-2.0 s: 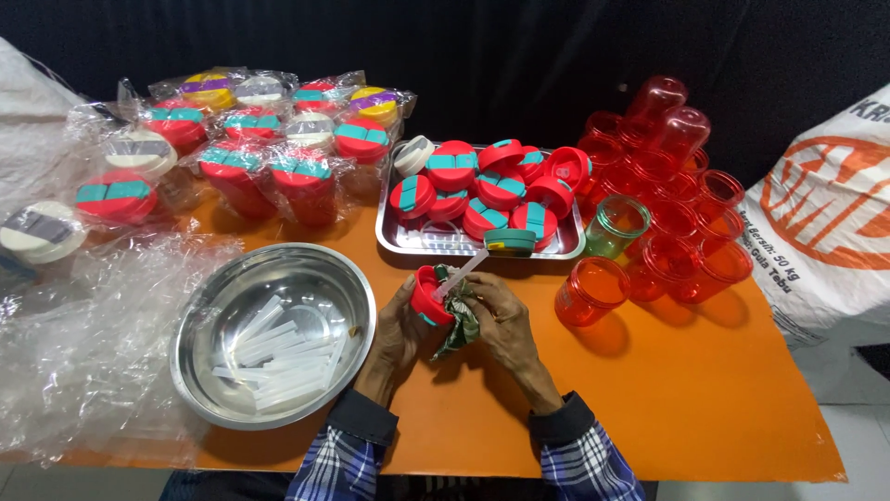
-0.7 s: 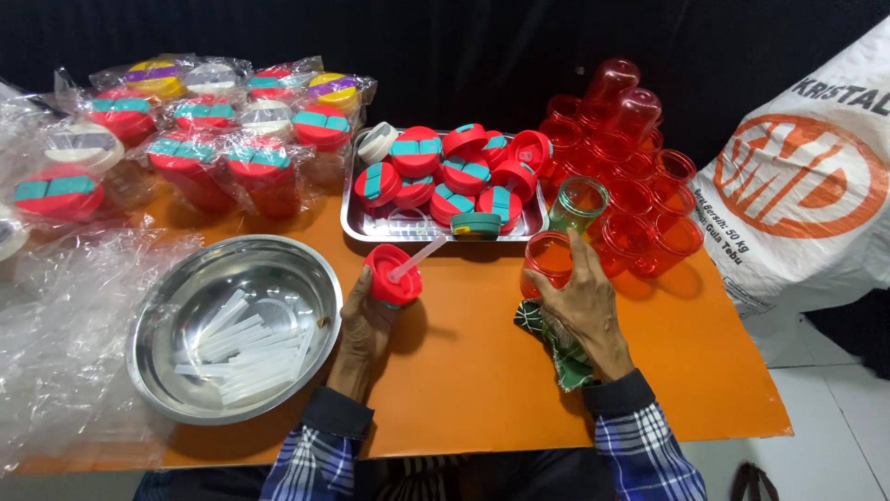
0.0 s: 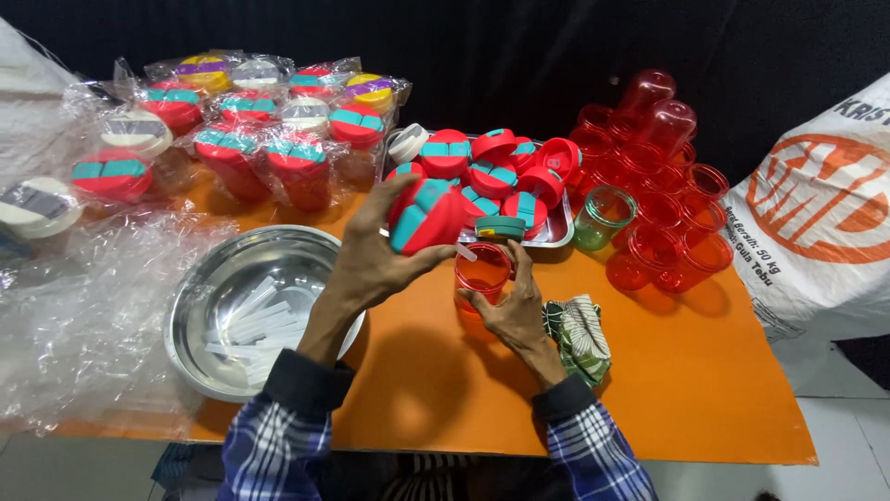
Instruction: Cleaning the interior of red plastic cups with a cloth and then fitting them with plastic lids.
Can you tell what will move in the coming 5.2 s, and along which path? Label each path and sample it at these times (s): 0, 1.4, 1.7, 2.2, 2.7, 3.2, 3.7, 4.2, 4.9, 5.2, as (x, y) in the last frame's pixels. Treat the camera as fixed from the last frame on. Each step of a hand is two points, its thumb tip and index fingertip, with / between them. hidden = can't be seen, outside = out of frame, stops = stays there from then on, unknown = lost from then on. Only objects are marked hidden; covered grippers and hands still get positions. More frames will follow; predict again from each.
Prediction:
red lid with teal flaps and straw: (426, 216) (475, 254) (474, 254) (464, 254) (466, 253) (463, 249) (466, 245) (471, 259) (468, 254) (464, 250)
translucent red cup: (481, 278) (465, 286) (461, 286) (453, 285) stops
left hand: (457, 255)/(420, 173) (487, 302)/(445, 227) (488, 293)/(452, 241) (487, 289)/(453, 240) (489, 285)/(453, 239) (485, 288)/(451, 242) (486, 292)/(451, 242) (489, 292)/(442, 240) (490, 292)/(443, 240) (486, 295)/(445, 246)
right hand: (459, 292)/(510, 239) (482, 310)/(510, 239) (490, 299)/(513, 237) (463, 288)/(457, 226) (464, 286)/(457, 223) (440, 283)/(460, 211) (444, 265)/(482, 231) (487, 290)/(456, 230) (475, 280)/(450, 232) (438, 266)/(490, 229)

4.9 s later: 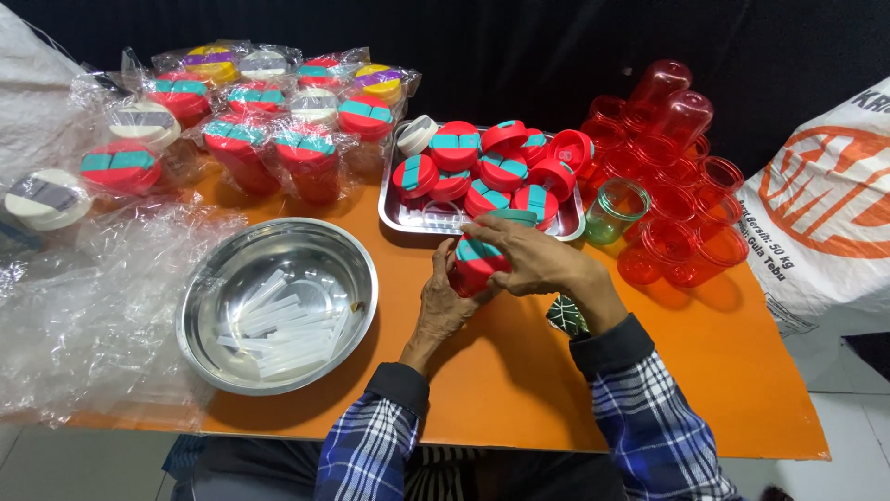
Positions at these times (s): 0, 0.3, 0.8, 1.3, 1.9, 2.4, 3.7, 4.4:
translucent red cup: (466, 280) (465, 280) (464, 280) (466, 281) (466, 281) (470, 281) (486, 283) (482, 273)
left hand: (504, 289)/(456, 236) (500, 292)/(458, 242) (504, 290)/(457, 239) (501, 290)/(457, 241) (499, 292)/(458, 242) (498, 295)/(454, 240) (471, 310)/(452, 245) (409, 356)/(399, 330)
right hand: (490, 277)/(464, 227) (452, 262)/(504, 225) (501, 285)/(465, 224) (474, 312)/(475, 201) (471, 290)/(471, 210) (471, 295)/(501, 194) (456, 291)/(504, 245) (464, 346)/(493, 309)

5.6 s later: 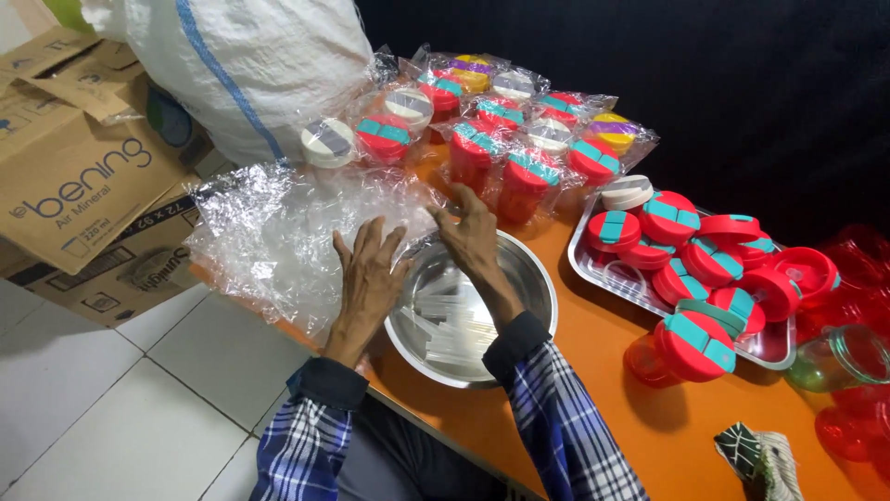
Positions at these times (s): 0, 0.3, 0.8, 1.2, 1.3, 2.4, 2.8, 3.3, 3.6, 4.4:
clear plastic bag: hidden hidden hidden hidden (368, 229) (465, 190) (494, 193) (500, 275) (496, 324) (545, 406)
clear plastic bag: (389, 216) (392, 207) (399, 178) (226, 108) (209, 105) (301, 219) hidden hidden hidden hidden
left hand: (408, 263)/(403, 228) (412, 252)/(361, 197) (370, 202)/(371, 203) (226, 170)/(203, 137) (208, 171)/(174, 129) (325, 244)/(338, 217) (346, 239)/(342, 200) (364, 239)/(453, 269) (477, 267)/(473, 246) (534, 332)/(549, 308)
right hand: (425, 206)/(443, 185) (457, 187)/(458, 179) (477, 158)/(475, 160) (388, 253)/(386, 204) (383, 257)/(373, 243) (536, 189)/(526, 194) (572, 206)/(562, 200) (642, 300)/(579, 275) (567, 355)/(578, 340) (650, 426)/(611, 398)

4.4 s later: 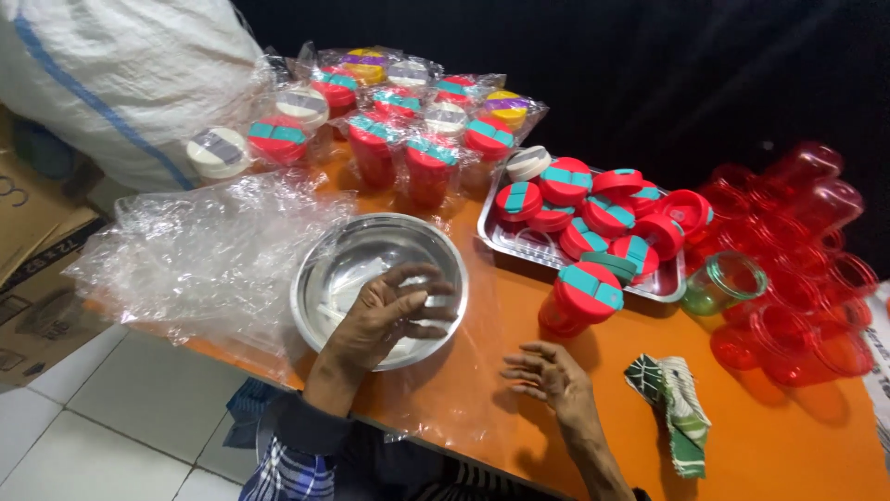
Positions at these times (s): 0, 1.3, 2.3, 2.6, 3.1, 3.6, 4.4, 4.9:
red lid with teal flaps and straw: (590, 288) (590, 288) (590, 288) (587, 288) (671, 260) (677, 229) (606, 265) (599, 274)
translucent red cup: (566, 312) (566, 312) (566, 312) (561, 316) (609, 280) (619, 276) (568, 301) (566, 309)
clear plastic bag: (445, 365) (519, 410) (526, 418) (513, 424) (499, 412) (567, 353) (543, 348) (543, 329)
left hand: (425, 298)/(440, 274) (529, 346)/(531, 324) (541, 398)/(534, 393) (540, 401)/(530, 398) (530, 356)/(523, 358) (600, 310)/(589, 301) (590, 325)/(530, 219) (585, 323)/(521, 225)
right hand: (550, 366)/(523, 350) (573, 353)/(566, 352) (596, 344)/(583, 346) (567, 317)/(605, 259) (630, 274)/(685, 230) (624, 258)/(685, 179) (564, 300)/(593, 229) (563, 308)/(586, 248)

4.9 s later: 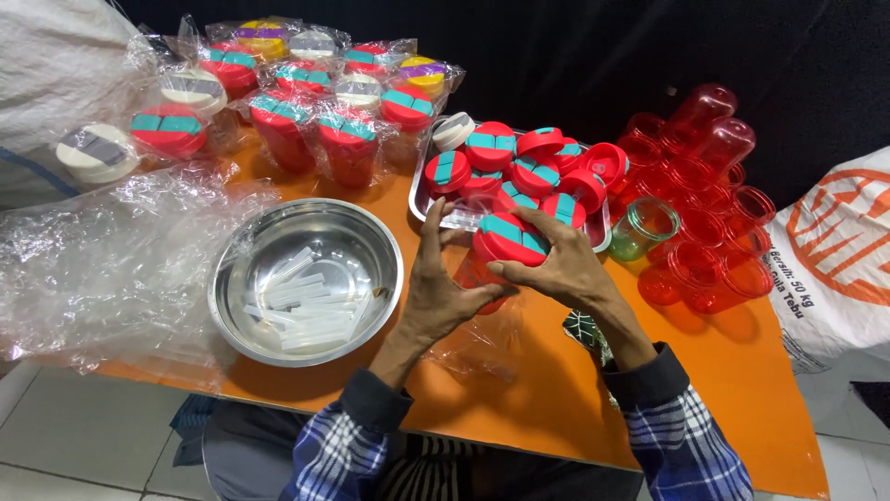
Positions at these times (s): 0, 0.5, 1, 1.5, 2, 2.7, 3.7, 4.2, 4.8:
red lid with teal flaps and straw: (513, 238) (496, 258) (474, 285) (483, 293) (501, 289) stops
translucent red cup: (489, 277) (479, 297) (471, 324) (474, 329) (491, 321) stops
clear plastic bag: (476, 299) (478, 288) (476, 299) (476, 296) (473, 303) (487, 296) (489, 278) stops
left hand: (512, 287)/(439, 197) (498, 298)/(457, 217) (490, 333)/(449, 242) (476, 275)/(455, 247) (440, 278)/(460, 268) (446, 258)/(448, 258) (468, 249)/(451, 178) (468, 266)/(463, 239) (457, 254)/(456, 250)
right hand: (491, 275)/(509, 212) (480, 292)/(493, 234) (529, 254)/(491, 243) (528, 252)/(500, 241) (546, 294)/(507, 283) (565, 283)/(548, 282) (562, 252)/(564, 181) (529, 282)/(544, 230) (518, 281)/(520, 273)

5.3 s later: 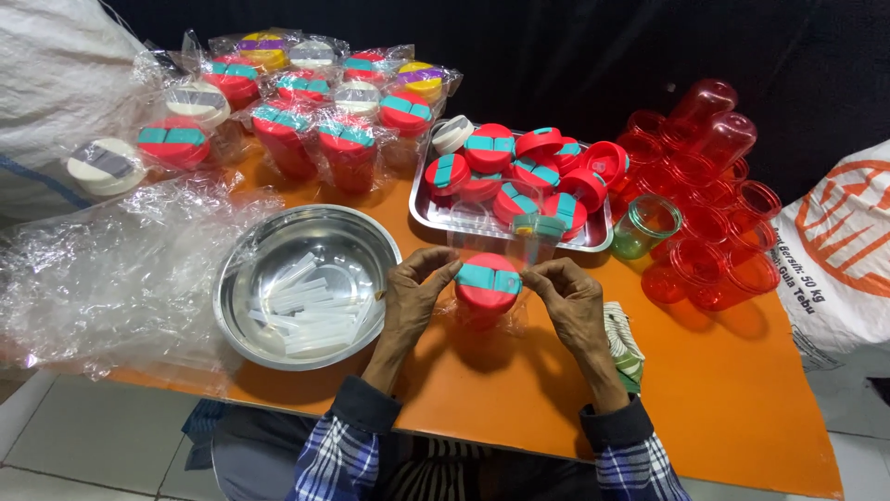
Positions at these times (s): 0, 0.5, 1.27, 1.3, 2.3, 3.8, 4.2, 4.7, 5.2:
red lid with teal flaps and straw: (488, 280) (496, 279) (503, 283) (502, 283) (487, 276) (488, 275) (491, 276) (494, 271) (505, 267)
translucent red cup: (481, 313) (485, 314) (492, 316) (492, 316) (481, 310) (481, 308) (484, 311) (486, 304) (496, 301)
clear plastic bag: (491, 269) (491, 276) (494, 278) (494, 278) (486, 291) (486, 292) (488, 293) (485, 285) (472, 286)
left hand: (463, 264)/(455, 249) (451, 256)/(452, 250) (467, 265)/(461, 254) (467, 263)/(461, 252) (455, 256)/(446, 265) (462, 318)/(446, 275) (451, 314)/(441, 269) (452, 308)/(456, 271) (446, 305)/(455, 271)
right hand: (525, 273)/(528, 274) (524, 278)/(531, 265) (531, 280)/(530, 268) (532, 282)/(532, 270) (531, 288)/(533, 306) (527, 314)/(536, 298) (523, 304)/(533, 289) (543, 306)/(547, 282) (457, 287)/(473, 227)

